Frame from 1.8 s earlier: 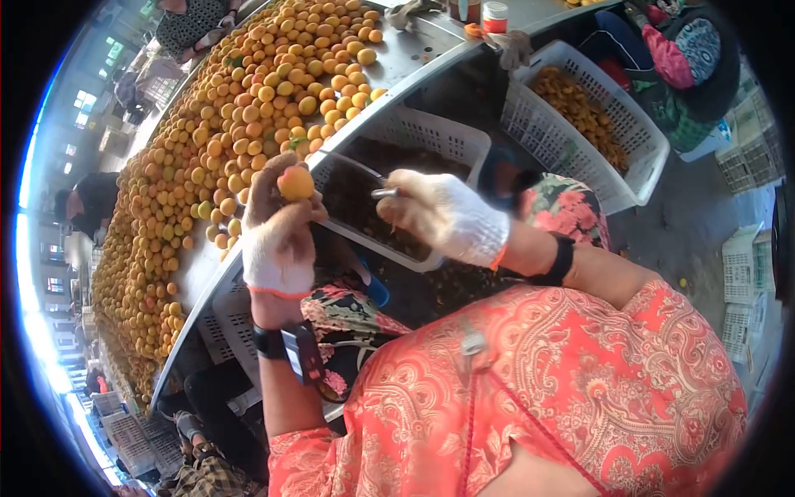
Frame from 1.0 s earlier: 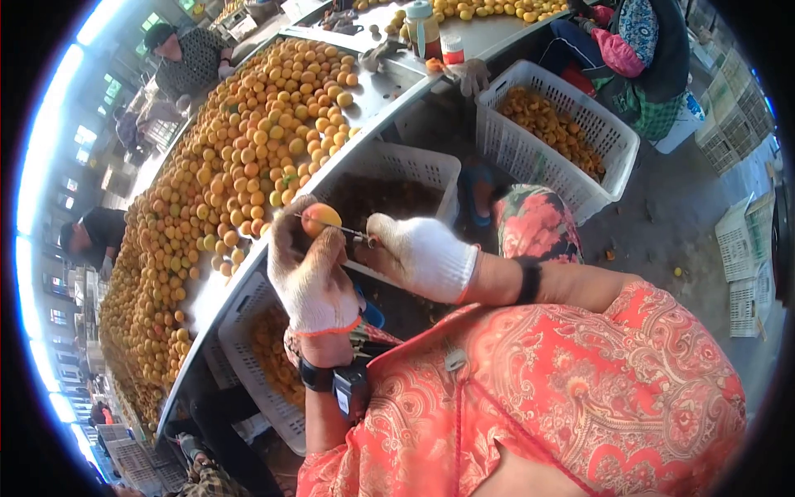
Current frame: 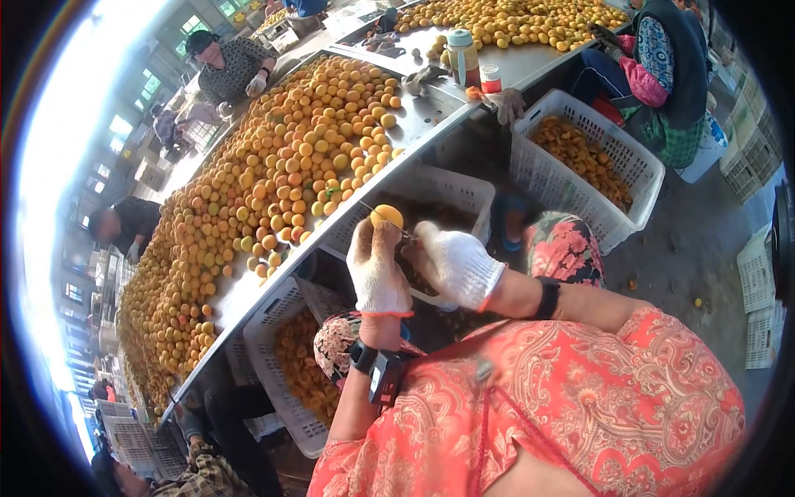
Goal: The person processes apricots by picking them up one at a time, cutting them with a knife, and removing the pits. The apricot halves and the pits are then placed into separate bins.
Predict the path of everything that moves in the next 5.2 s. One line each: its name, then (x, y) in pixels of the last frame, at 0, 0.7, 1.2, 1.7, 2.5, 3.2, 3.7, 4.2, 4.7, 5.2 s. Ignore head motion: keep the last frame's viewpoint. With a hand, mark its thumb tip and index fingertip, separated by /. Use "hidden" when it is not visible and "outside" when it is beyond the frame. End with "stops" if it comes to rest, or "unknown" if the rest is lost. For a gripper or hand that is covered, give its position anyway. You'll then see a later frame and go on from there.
red-handled knife: (402, 232) (417, 189) (409, 194) (418, 183) (413, 203) (487, 154) (488, 160) (486, 156) (480, 156) (422, 215)
red-blushed orange apricot: (386, 219) (411, 222) (403, 230) (396, 236) (404, 252) (429, 255) (434, 254) (437, 259) (435, 249) (395, 229)
left hand: (374, 221)/(387, 217) (417, 228)/(422, 205) (407, 216)/(410, 190) (377, 232)/(396, 232) (409, 254)/(419, 241) (442, 263)/(434, 239) (461, 283)/(459, 269) (466, 276)/(462, 255) (416, 229)/(441, 234) (360, 224)/(390, 212)
right hand: (413, 252)/(420, 241) (410, 213)/(425, 201) (397, 210)/(400, 204) (405, 191)/(403, 208) (407, 231)/(408, 224) (446, 149)/(442, 174) (445, 162)/(442, 189) (447, 156)/(452, 191) (449, 146)/(461, 180) (409, 230)/(421, 216)

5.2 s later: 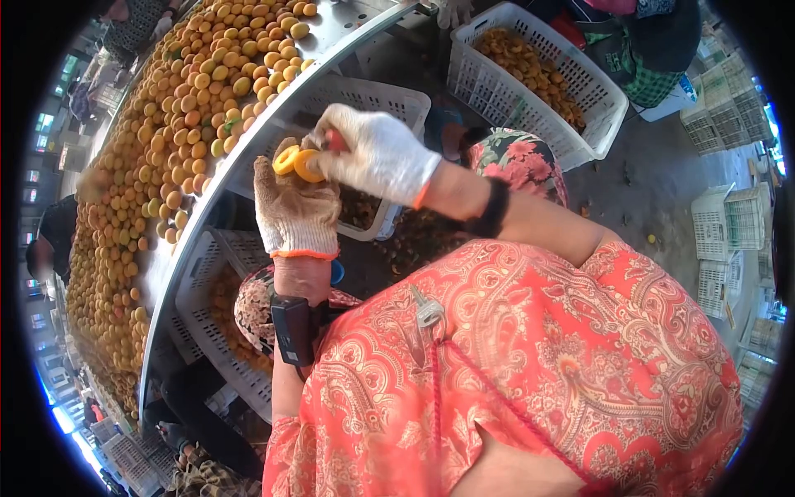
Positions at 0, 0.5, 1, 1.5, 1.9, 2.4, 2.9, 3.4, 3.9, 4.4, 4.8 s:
red-handled knife: (333, 139) (355, 129) (343, 125) (328, 124) (317, 121) (343, 77) (320, 186) (320, 184) (325, 192) (318, 189) (322, 185)
red-blushed orange apricot: (299, 163) (183, 319) hidden hidden hidden hidden hidden hidden hidden hidden hidden
orange apricot: hidden hidden (184, 180) (175, 173) (319, 168) (343, 160) (279, 187) (282, 185) (279, 184) (272, 173) (281, 165)
left hand: (256, 163)/(293, 140) (157, 312)/(153, 306) (193, 192)/(191, 178) (176, 176)/(175, 162) (280, 150)/(295, 132) (360, 161)/(349, 128) (287, 205)/(272, 163) (282, 205)/(275, 160) (288, 193)/(272, 167) (272, 185)/(271, 159) (254, 172)/(275, 150)
right hand: (316, 163)/(332, 142) (332, 162)/(349, 136) (346, 147)/(347, 147) (329, 144)/(334, 150) (305, 143)/(308, 148) (330, 94)/(342, 97) (324, 211)/(342, 204) (324, 216)/(339, 205) (327, 222)/(342, 208) (329, 220)/(346, 205) (332, 212)/(348, 197)

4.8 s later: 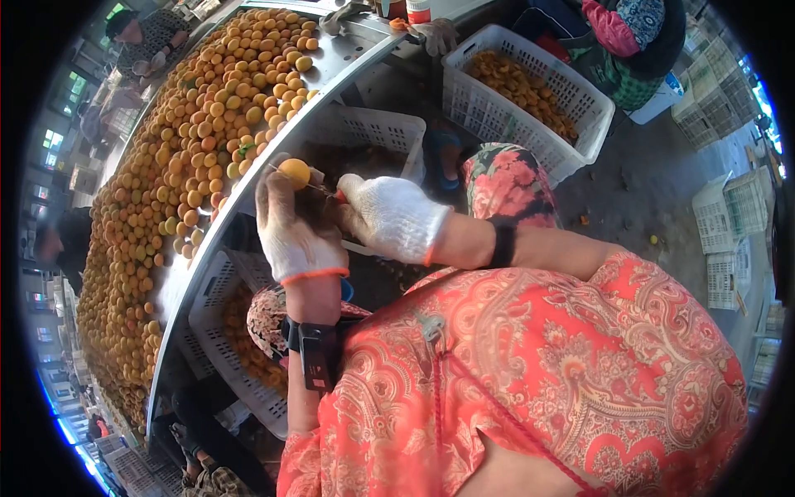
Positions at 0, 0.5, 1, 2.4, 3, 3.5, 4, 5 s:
red-handled knife: (328, 193) (330, 193) (327, 185) (313, 136) (296, 179) (359, 90) (331, 122) (429, 40)
orange apricot: (293, 174) (304, 174) (303, 167) hidden hidden (354, 176) (334, 188) (364, 195)
left hand: (271, 178)/(288, 162) (282, 177)/(312, 170) (278, 171)/(312, 168) (315, 162)/(354, 142) (310, 181)/(355, 163) (332, 172)/(357, 169) (356, 200)/(365, 180) (376, 198)/(374, 189)
right hand: (336, 215)/(350, 203) (335, 214)/(338, 192) (332, 208)/(342, 183) (320, 159)/(336, 151) (315, 199)/(324, 181) (346, 99)/(352, 129) (318, 152)/(345, 129) (373, 50)/(377, 108)

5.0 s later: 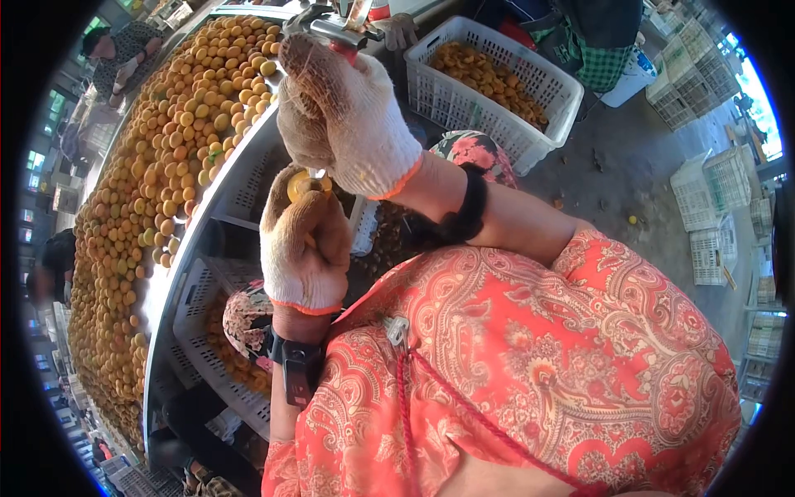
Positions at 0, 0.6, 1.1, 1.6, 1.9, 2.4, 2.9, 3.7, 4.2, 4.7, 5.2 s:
red-handled knife: (345, 31) (326, 66) (278, 165) (305, 134) (311, 151) (300, 162) (278, 155) (271, 178) (265, 176) (252, 165) (270, 189)
orange apricot: (307, 186) (277, 160) (271, 186) (182, 297) hidden hidden hidden hidden hidden hidden hidden
orange apricot: hidden hidden hidden hidden hidden (178, 216) (177, 192) (236, 185) (245, 198) (242, 197) (223, 188)
left hand: (318, 188)/(316, 180) (287, 157)/(284, 159) (254, 168)/(275, 175) (170, 291)/(179, 286) (152, 279)/(146, 279) (191, 217)/(179, 209) (167, 204)/(173, 177) (245, 200)/(223, 162) (254, 215)/(237, 169) (251, 213)/(241, 173) (223, 210)/(217, 162)
right hand: (294, 48)/(302, 101) (294, 73)/(302, 96) (290, 187)/(279, 170) (297, 157)/(308, 156) (311, 167)/(321, 162) (302, 175)/(313, 179) (279, 173)/(287, 178) (269, 213)/(293, 202) (265, 208)/(290, 203) (258, 174)/(292, 217) (269, 220)/(293, 219)

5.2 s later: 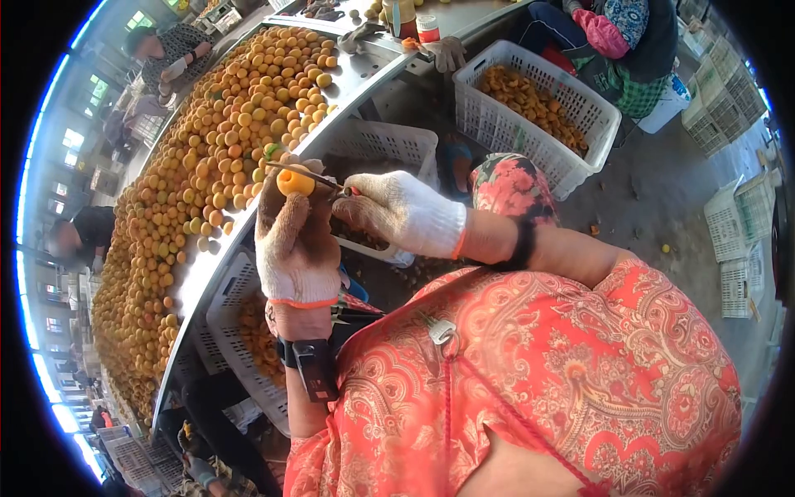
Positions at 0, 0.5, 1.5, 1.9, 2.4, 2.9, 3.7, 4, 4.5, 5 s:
red-handled knife: (338, 188) (349, 187) (350, 186) (336, 191) (329, 126) (296, 135) (321, 127) (333, 142) (331, 145) (324, 180)
orange apricot: (296, 181) (307, 170) (314, 167) (294, 181) (314, 173) (298, 179) (325, 182) (327, 198) (326, 189) (321, 193)
left hand: (296, 199)/(290, 158) (303, 184)/(303, 148) (303, 168)/(323, 159) (281, 181)/(300, 162) (304, 177)/(317, 160) (296, 180)/(301, 152) (301, 186)/(330, 188) (296, 190)/(332, 189) (326, 193)/(335, 191) (315, 196)/(327, 203)
right hand: (336, 213)/(355, 217) (342, 209)/(344, 191) (356, 198)/(353, 179) (345, 217)/(349, 208) (319, 152)/(332, 156) (285, 154)/(298, 166) (320, 147)/(325, 163) (329, 159)/(334, 169) (331, 169)/(325, 181) (340, 208)/(340, 184)

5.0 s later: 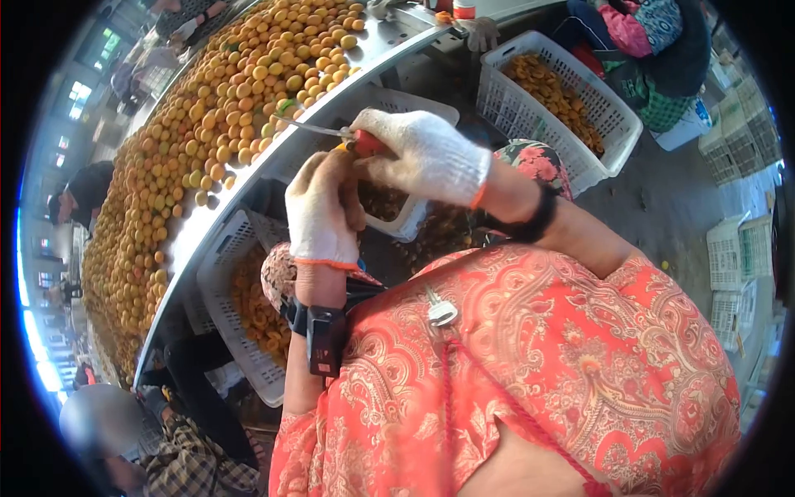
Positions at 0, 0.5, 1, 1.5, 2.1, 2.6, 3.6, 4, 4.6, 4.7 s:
red-handled knife: (348, 135) (351, 137) (395, 122) (377, 121) (354, 119) (336, 160) (344, 153) stops
orange apricot: (343, 149) (351, 188) (217, 316) hidden hidden hidden hidden hidden hidden hidden
pale yellow-green apricot: (201, 198) (201, 198) (201, 198) (201, 197) (232, 150) (291, 150) (292, 139) (303, 129) stops
left hand: (335, 152)/(347, 161) (338, 193)/(346, 189) (188, 288)/(188, 293) (205, 198)/(194, 192) (234, 163)/(236, 135) (300, 164)/(293, 129) (311, 146)/(286, 133) (301, 137)/(295, 116) (269, 140)/(328, 121) (271, 142)/(324, 121)
right hand: (362, 167)/(365, 142) (354, 173)/(350, 164) (395, 139)/(402, 124) unknown

